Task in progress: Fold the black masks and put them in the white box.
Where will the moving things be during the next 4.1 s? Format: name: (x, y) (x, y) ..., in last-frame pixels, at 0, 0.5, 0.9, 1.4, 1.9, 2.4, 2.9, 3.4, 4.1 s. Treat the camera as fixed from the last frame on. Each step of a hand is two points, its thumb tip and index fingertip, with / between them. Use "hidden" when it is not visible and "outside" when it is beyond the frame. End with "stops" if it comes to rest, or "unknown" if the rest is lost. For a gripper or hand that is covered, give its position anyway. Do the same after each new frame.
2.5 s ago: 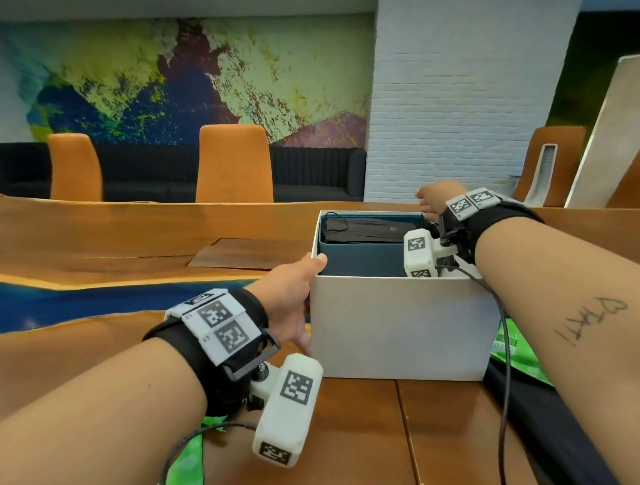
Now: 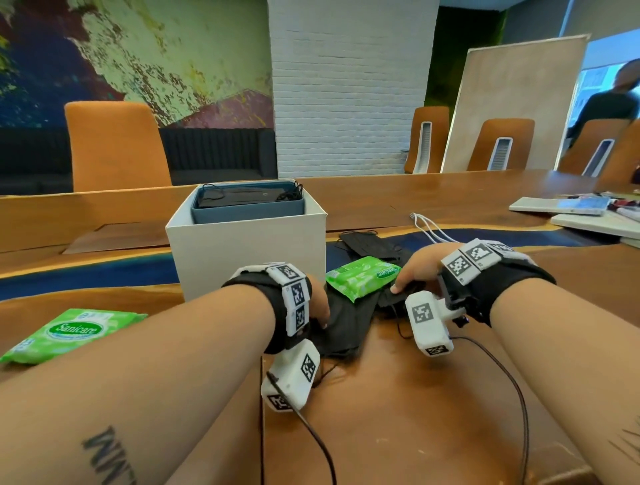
black face mask: hidden (295, 301) (246, 305) (210, 284) (201, 289) (184, 262) (167, 267) (218, 264) (214, 266)
black face mask: (398, 297) (406, 264) (363, 267) (286, 279) (292, 296) (295, 226) (223, 245) hidden hidden
right hand: (393, 292)/(410, 294) (406, 222)/(405, 229) (353, 230)/(351, 229) (285, 248)/(279, 252) (315, 304)/(311, 281) (319, 227)/(323, 223) (255, 258)/(248, 246) (246, 269)/(255, 272) (241, 269)/(240, 259)

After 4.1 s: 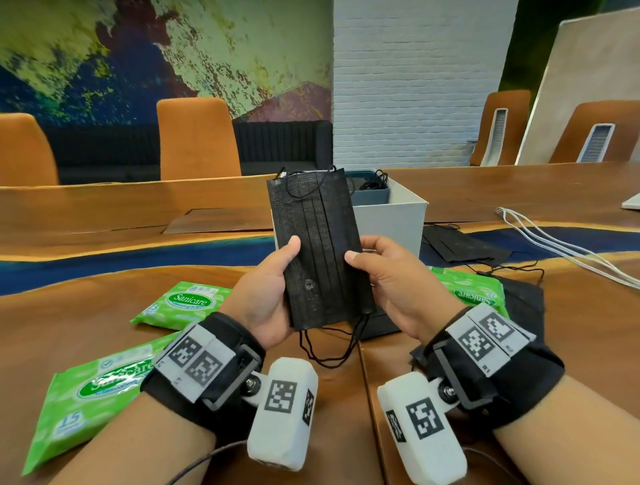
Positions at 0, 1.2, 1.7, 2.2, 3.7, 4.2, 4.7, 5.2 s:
black face mask: (320, 250) (312, 253) (308, 250) (304, 247) (320, 325) stops
black face mask: hidden (453, 367) (456, 315) (415, 222) (372, 294) (360, 295) (354, 298) (358, 299)
green wet wipe pack: (472, 290) (472, 290) (472, 290) (472, 290) (472, 290) (452, 312) (463, 286) (455, 278)
left hand: (300, 237)/(339, 251) (295, 245)/(320, 249) (290, 243)/(315, 247) (287, 236)/(309, 239) (327, 275)/(332, 253) (319, 271)/(327, 251) stops
right hand: (346, 255)/(342, 245) (452, 353)/(426, 337) (419, 285)/(427, 274) (388, 180)/(389, 175) (386, 230)/(390, 246) (426, 322)/(463, 298) (459, 295)/(476, 271) (435, 269)/(468, 251)

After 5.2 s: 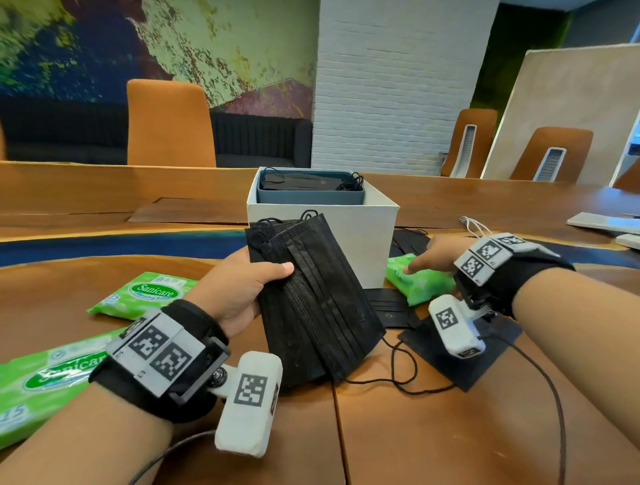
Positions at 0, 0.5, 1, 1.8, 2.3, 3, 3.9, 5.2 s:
black face mask: (287, 320) (276, 307) (298, 286) (292, 290) (290, 291) (288, 280) (298, 292) (272, 260)
black face mask: (328, 295) (324, 282) hidden hidden hidden hidden hidden hidden
black face mask: (455, 352) (455, 352) (455, 352) (455, 352) (452, 355) (385, 269) hidden hidden
black face mask: (390, 308) (390, 308) (390, 308) (390, 308) (390, 308) (390, 308) (390, 308) (361, 340)
left hand: (291, 267)/(299, 251) (278, 250)/(293, 233) (304, 257)/(308, 238) (296, 276)/(305, 259) (294, 276)/(307, 265) (290, 263)/(300, 251) (298, 268)/(301, 249) (269, 255)/(283, 241)
right hand: (402, 270)/(434, 255) (367, 270)/(363, 268) (343, 288)/(353, 284) (444, 326)/(427, 310) (448, 337)/(448, 324) (394, 258)/(361, 228) (305, 280)/(308, 262) (370, 320)/(374, 310)

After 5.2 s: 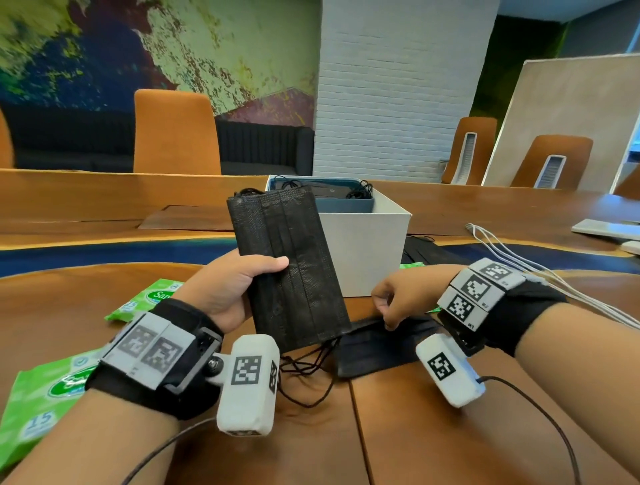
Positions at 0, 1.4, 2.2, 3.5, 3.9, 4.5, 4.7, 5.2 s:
black face mask: (290, 268) (313, 289) (306, 284) (343, 209) (354, 219) (352, 224) (353, 224) (346, 229)
black face mask: (385, 347) (328, 286) hidden hidden hidden hidden hidden hidden
black face masks: (430, 251) (430, 251) (430, 251) (430, 251) (430, 251) (429, 242) (427, 236) (452, 165)
left hand: (287, 262)/(300, 249) (312, 259)/(320, 259) (315, 282)/(316, 256) (336, 209)/(354, 204) (346, 212)/(362, 206) (346, 218)/(358, 211) (348, 218)/(358, 211) (336, 211)/(352, 212)
right hand: (385, 327)/(388, 317) (316, 285)/(336, 221) (321, 272)/(326, 247) (440, 209)/(444, 221) (444, 245)/(465, 250) (445, 263)/(451, 265) (448, 256)/(454, 257) (458, 187)/(457, 171)

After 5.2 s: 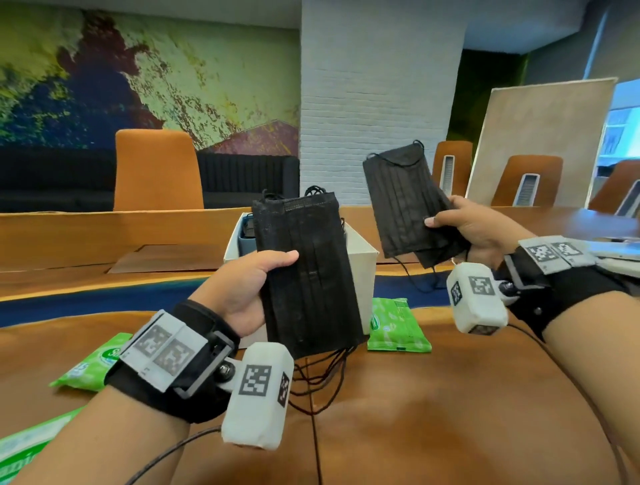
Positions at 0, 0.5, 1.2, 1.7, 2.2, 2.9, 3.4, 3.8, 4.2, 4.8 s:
black face mask: (308, 275) (252, 319) (260, 365) (258, 337) (267, 342) (261, 343) (253, 343) (253, 344) (243, 319) (238, 297)
black face masks: (410, 205) (303, 239) (265, 278) (253, 293) hidden hidden hidden hidden hidden hidden
left hand: (296, 257)/(314, 256) (248, 286)/(269, 291) (263, 306)/(263, 286) (262, 314)/(264, 281) (271, 322)/(280, 284) (266, 329)/(275, 287) (256, 317)/(261, 287) (261, 322)/(269, 286) (233, 277)/(240, 266) (216, 254)/(231, 243)
right hand: (423, 222)/(422, 206) (310, 283)/(303, 255) (283, 298)/(282, 283) (288, 292)/(271, 283) (285, 300)/(273, 282) (286, 291)/(298, 257) (285, 298)/(282, 291) (287, 307)/(267, 318) (270, 315)/(269, 312) (260, 332)/(266, 321)

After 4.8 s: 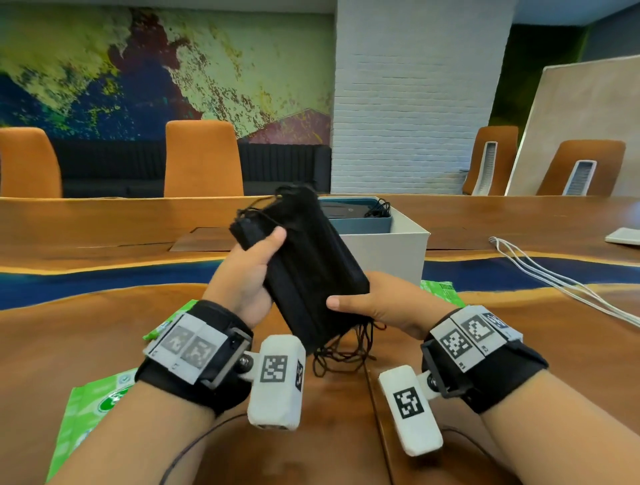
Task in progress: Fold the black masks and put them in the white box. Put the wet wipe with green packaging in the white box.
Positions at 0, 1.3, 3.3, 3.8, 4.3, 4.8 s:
black face mask: (303, 268) (342, 179) (337, 204) stops
green wet wipe pack: (442, 292) (442, 292) (442, 292) (442, 292) (435, 301) (432, 301)
left hand: (285, 229)/(295, 220) (291, 170)/(299, 196) (293, 219)/(289, 213) (332, 233)/(331, 236) stops
right hand: (324, 300)/(326, 292) (396, 184)/(388, 188) (424, 124)/(427, 127) (445, 270)/(464, 280) (415, 302)/(445, 292) (425, 309)/(442, 303)

